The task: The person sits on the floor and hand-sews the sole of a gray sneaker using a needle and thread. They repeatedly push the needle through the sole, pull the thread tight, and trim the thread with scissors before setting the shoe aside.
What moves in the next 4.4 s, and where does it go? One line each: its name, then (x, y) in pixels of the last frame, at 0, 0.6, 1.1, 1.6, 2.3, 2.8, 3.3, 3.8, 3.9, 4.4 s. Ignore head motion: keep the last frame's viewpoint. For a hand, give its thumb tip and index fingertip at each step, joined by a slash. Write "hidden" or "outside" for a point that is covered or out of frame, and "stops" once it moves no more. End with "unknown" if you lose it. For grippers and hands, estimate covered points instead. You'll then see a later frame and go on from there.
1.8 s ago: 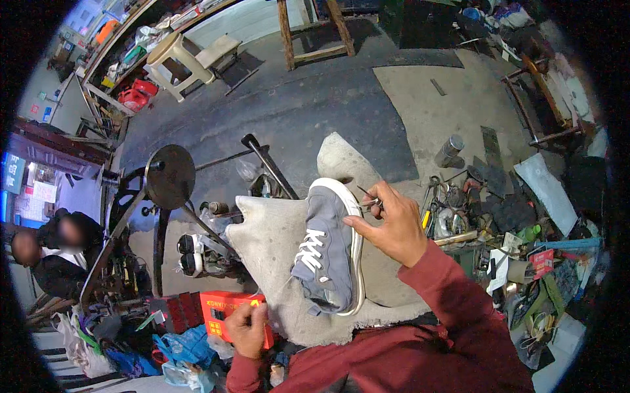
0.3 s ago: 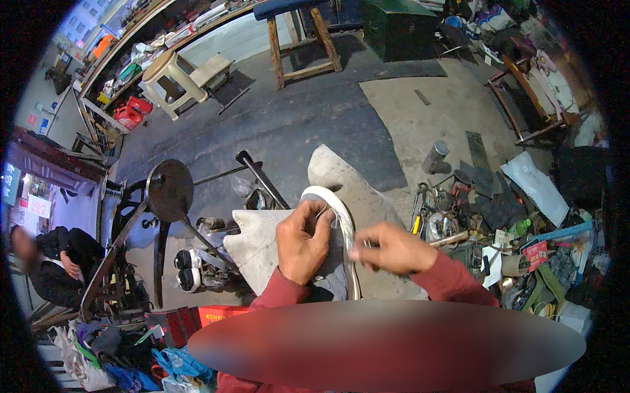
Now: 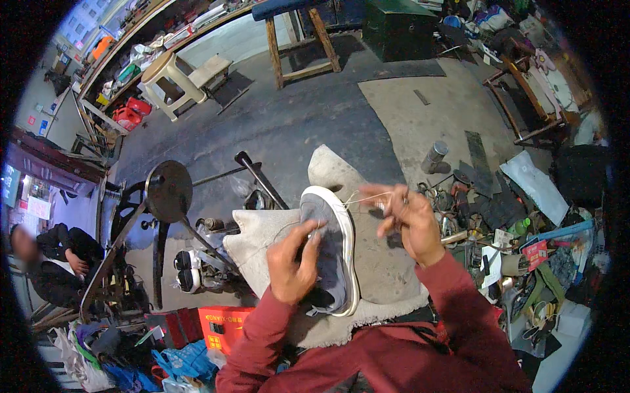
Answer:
gray sneaker with white sole: (332, 252) (325, 252) (323, 253) (322, 254) (326, 254) (328, 252) (329, 250) (331, 246) (328, 247) (335, 226)
metal sewing awl: (384, 207) (365, 204) (365, 217) (365, 218) (370, 224) (403, 203) (359, 225) (361, 221) (360, 218) (363, 211)
white sewing thread: (362, 199) (271, 292) (275, 285) (264, 289) (273, 286) (365, 210) (280, 284) hidden hidden hidden
left hand: (316, 238)/(318, 224) (247, 305)/(251, 310) (257, 303)/(267, 313) (198, 315)/(211, 314) (345, 308)/(330, 284) (329, 276)/(326, 250) (343, 272)/(337, 252) (342, 269)/(337, 246) (345, 269)/(341, 241) (355, 259)/(348, 229)
right hand: (395, 190)/(383, 206) (339, 222)/(355, 209) (337, 228)/(358, 220) (340, 228)/(359, 221) (347, 234)/(359, 221) (400, 208)/(396, 195) (372, 243)/(354, 220) (376, 225)/(362, 219) (373, 218)/(358, 218) (362, 212)/(355, 210)

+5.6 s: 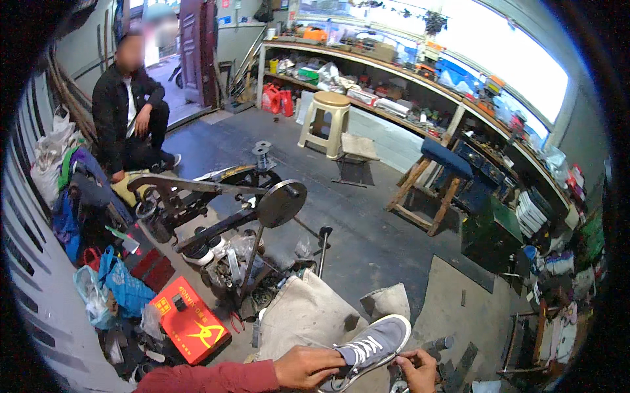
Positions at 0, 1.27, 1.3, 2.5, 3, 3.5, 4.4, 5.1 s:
gray sneaker with white sole: (372, 350) (372, 352) (373, 351) (372, 332) (366, 334) (352, 345) stops
metal sewing awl: (407, 359) (411, 353) (413, 352) hidden hidden hidden (396, 346) (380, 338)
white sewing thread: hidden hidden hidden hidden hidden hidden (394, 333) (377, 325)
left hand: (336, 376)/(341, 365) (383, 362)/(381, 354) (385, 362)/(383, 356) (376, 348)/(376, 338) (372, 342)/(372, 334) (365, 336)/(371, 338) (266, 293)/(272, 306) (370, 319)/(366, 315)
right hand: (398, 357)/(401, 356) (400, 354)/(401, 354) (400, 354)/(402, 354) (390, 342)/(400, 334) (415, 357)/(416, 345) (451, 351)/(444, 347) (382, 344)/(390, 347) (382, 344)/(381, 336)

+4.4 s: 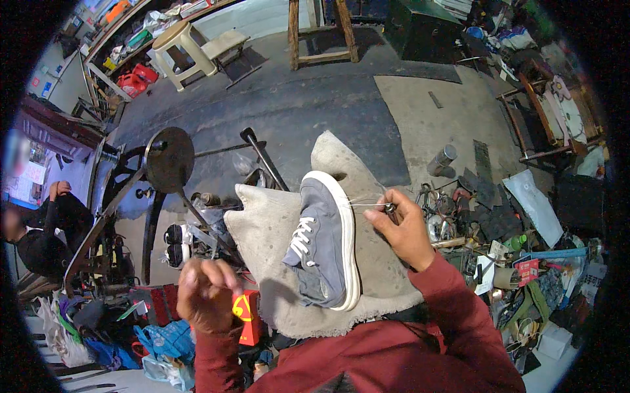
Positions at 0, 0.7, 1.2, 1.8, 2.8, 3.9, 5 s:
metal sewing awl: (384, 206) (359, 208) (362, 197) (362, 205) (362, 209) (380, 230) (360, 212)
white sewing thread: (362, 200) (339, 201) (331, 193) (268, 277) (242, 288) (275, 265) (275, 265)
left hand: (187, 273)/(206, 277) (323, 200)/(317, 199) (312, 199)/(314, 195) (237, 313)/(240, 313) (186, 307)/(197, 311) (324, 250)/(328, 232) (338, 263)/(335, 240)
right hand: (365, 215)/(378, 211) (366, 214)/(359, 206) (343, 210)/(359, 184) (338, 219)/(359, 210) (346, 219)/(361, 213) (384, 239)/(372, 213) (374, 219)/(362, 216)

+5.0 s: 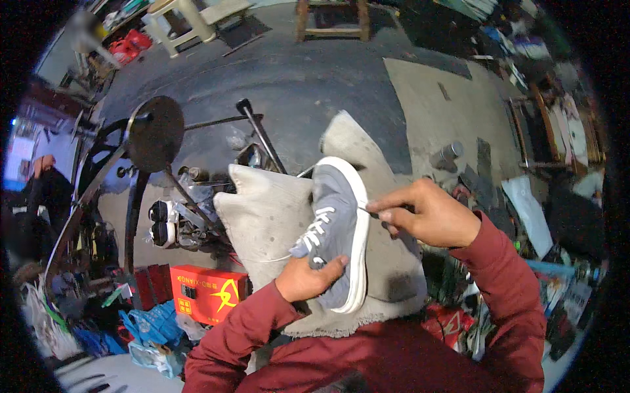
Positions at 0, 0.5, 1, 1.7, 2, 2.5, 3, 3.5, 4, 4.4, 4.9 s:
gray sneaker with white sole: (338, 234) (366, 223) (363, 210) (355, 229) (350, 235) (345, 235) (345, 236) (342, 233) (336, 234) stops
metal sewing awl: (375, 209) (384, 208) (387, 203) (402, 209) (398, 221) (394, 223) (390, 221) (388, 212) (423, 222) (405, 211) (380, 199)
white sewing thread: (275, 260) (275, 260) (275, 260) (277, 264) (278, 266) (280, 268) (283, 267) (334, 237) (389, 201) (404, 203) (268, 266)
left hand: (345, 261)/(340, 234) (359, 253)/(352, 222) (361, 246)/(354, 216) (332, 290)/(325, 286) (297, 302)/(302, 305) (361, 261)/(348, 226) (364, 252)/(350, 219) (361, 251)/(349, 219) (333, 238)/(332, 212) (326, 234)/(325, 209) (253, 284)/(255, 281)
right hand: (390, 219)/(375, 213) (382, 212)/(374, 209) (381, 210)/(381, 203) (397, 218)/(400, 209) (393, 226)/(395, 220) (387, 229)/(390, 225) (381, 228)/(387, 222) (368, 224)/(391, 207) (428, 232)/(416, 195) (476, 191)/(463, 216) (352, 225)/(379, 202)

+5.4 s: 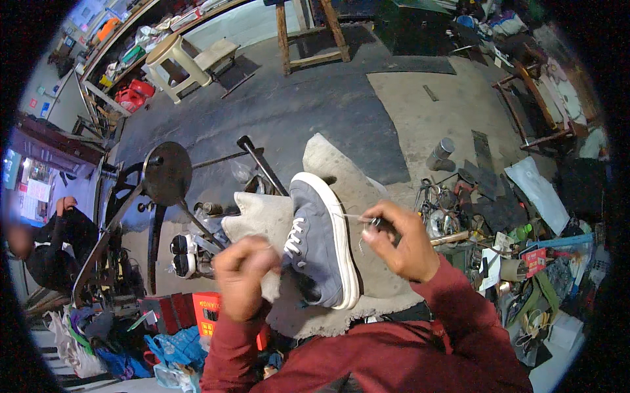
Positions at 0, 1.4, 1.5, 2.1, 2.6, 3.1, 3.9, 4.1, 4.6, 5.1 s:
metal sewing awl: (377, 223) (356, 215) (357, 215) (352, 210) (357, 213) (375, 195) (346, 222) (348, 222) (353, 223) (358, 220)
white sewing thread: (352, 216) (267, 278) (280, 300) (281, 312) (251, 281) (353, 208) (360, 201) stops
left hand: (269, 258)/(272, 256) (263, 311)/(269, 303) (267, 324)/(272, 325) (266, 346)/(267, 356) (235, 308)/(228, 294) (300, 241)/(312, 235) (309, 245)/(318, 232) (316, 249)/(323, 231) (329, 258)/(334, 244) (331, 260)/(334, 244)
right hand: (364, 234)/(364, 219) (334, 228)/(355, 219) (335, 226)/(355, 219) (332, 224)/(348, 215) (347, 219)/(355, 216) (374, 203)/(370, 181) (359, 240)/(341, 216) (364, 242)/(346, 220) (371, 237)/(351, 218) (366, 224)/(352, 217)

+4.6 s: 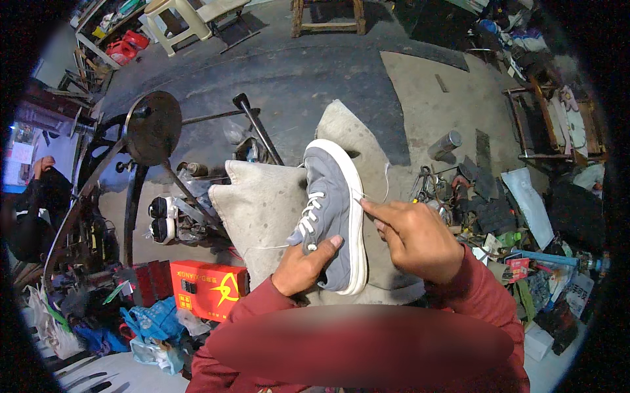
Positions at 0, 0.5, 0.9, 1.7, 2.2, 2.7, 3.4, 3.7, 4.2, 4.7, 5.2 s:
gray sneaker with white sole: (334, 216) (337, 217) (347, 216) (342, 218) (337, 220) (337, 221) (342, 217) (346, 218) (343, 216) (340, 214) (324, 210)
metal sewing awl: (369, 206) (374, 204) (381, 203) (384, 201) (376, 199) (386, 207) (389, 204) (388, 202) (383, 202) (419, 199) hidden
white sewing thread: (386, 183) (386, 183) (386, 183) (386, 183) (386, 183) (273, 259) (279, 266) (273, 266) (278, 261) (389, 201) (400, 183)
left hand: (336, 241)/(338, 225) (337, 244)/(338, 224) (345, 242)/(345, 216) (343, 236)/(342, 211) (334, 245)/(334, 233) (315, 266)/(309, 263) (354, 258)/(341, 222) (367, 238)/(346, 197) (356, 231)/(344, 198) (349, 228)/(338, 196) (323, 213)/(325, 193)
right hand: (387, 225)/(367, 201) (382, 210)/(367, 200) (386, 209)/(376, 201) (378, 210)/(380, 199) (366, 209)/(376, 201) (375, 217)/(381, 207) (381, 213)/(381, 205) (380, 211)/(383, 203) (368, 216)/(387, 200) (398, 210)/(416, 201) (448, 174)/(435, 192)

